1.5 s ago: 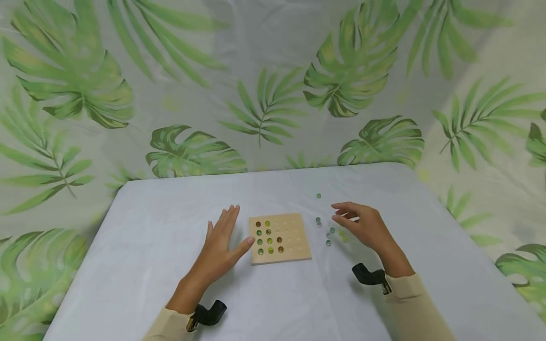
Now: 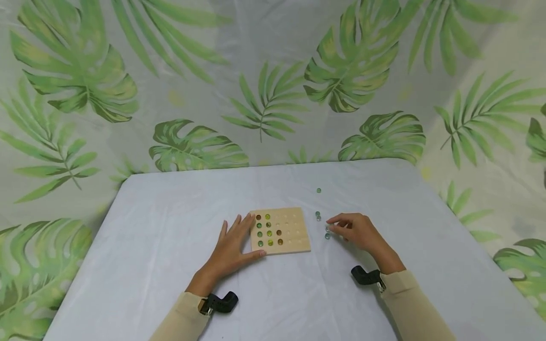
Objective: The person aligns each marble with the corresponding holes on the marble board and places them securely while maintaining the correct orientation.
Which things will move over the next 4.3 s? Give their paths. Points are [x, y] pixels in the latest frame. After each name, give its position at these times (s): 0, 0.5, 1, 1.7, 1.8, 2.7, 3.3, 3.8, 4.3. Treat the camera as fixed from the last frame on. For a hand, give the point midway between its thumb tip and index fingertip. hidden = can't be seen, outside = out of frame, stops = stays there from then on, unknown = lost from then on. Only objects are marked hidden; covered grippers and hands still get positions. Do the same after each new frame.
clear glass marble: [328, 228] [328, 228] [327, 227] [327, 226] [326, 225] [311, 213] [297, 209] [285, 208] [278, 211]
right hand: [332, 225] [331, 228] [330, 227] [329, 226] [329, 225] [313, 213] [300, 208] [289, 208] [280, 211]

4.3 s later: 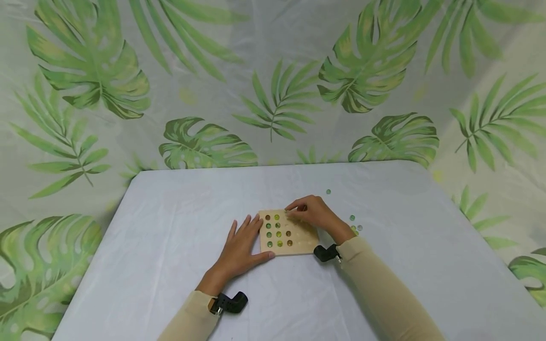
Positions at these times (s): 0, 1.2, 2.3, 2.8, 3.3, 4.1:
right hand: [290, 212] [288, 214] [297, 211] [313, 209] [324, 213] [331, 218]

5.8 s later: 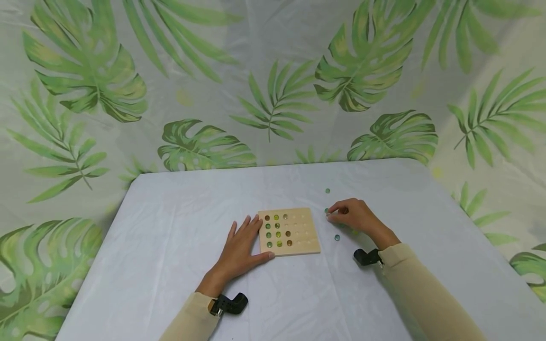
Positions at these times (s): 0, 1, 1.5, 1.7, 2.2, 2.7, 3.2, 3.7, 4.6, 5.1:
clear glass marble: [328, 214] [313, 209] [302, 211] [298, 212] [295, 214] stops
right hand: [331, 215] [315, 209] [305, 211] [302, 212] [297, 213] [296, 215] [296, 215] [296, 215] [313, 212] [328, 210]

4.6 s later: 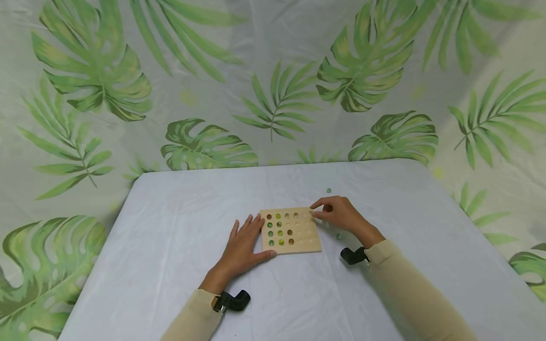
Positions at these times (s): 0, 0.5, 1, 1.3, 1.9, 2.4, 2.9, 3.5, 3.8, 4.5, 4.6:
right hand: [314, 211] [329, 210] [338, 211] [345, 213] [356, 218] [360, 221] stops

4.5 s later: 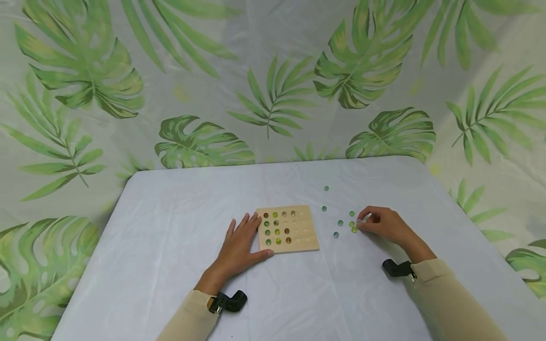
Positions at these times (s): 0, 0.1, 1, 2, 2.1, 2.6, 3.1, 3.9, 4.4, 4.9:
clear glass marble: [358, 222] [358, 221] [352, 213] [322, 206] [319, 206] [307, 211] [302, 212] stops
right hand: [360, 222] [360, 221] [355, 213] [324, 207] [322, 207] [311, 211] [305, 211] stops

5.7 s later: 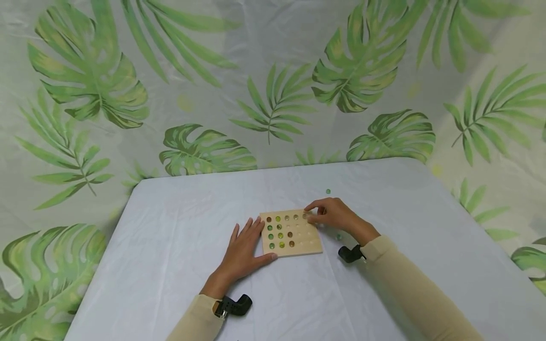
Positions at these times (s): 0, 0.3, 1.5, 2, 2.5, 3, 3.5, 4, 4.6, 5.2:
blue-green glass marble: [339, 237] [339, 237] [339, 237] [339, 237] [338, 236] [335, 232] [323, 228] [305, 223] [296, 222] [289, 224]
right hand: [310, 214] [316, 215] [336, 230] [341, 236] [341, 237] [338, 234] [326, 228] [308, 221] [298, 222] [292, 224]

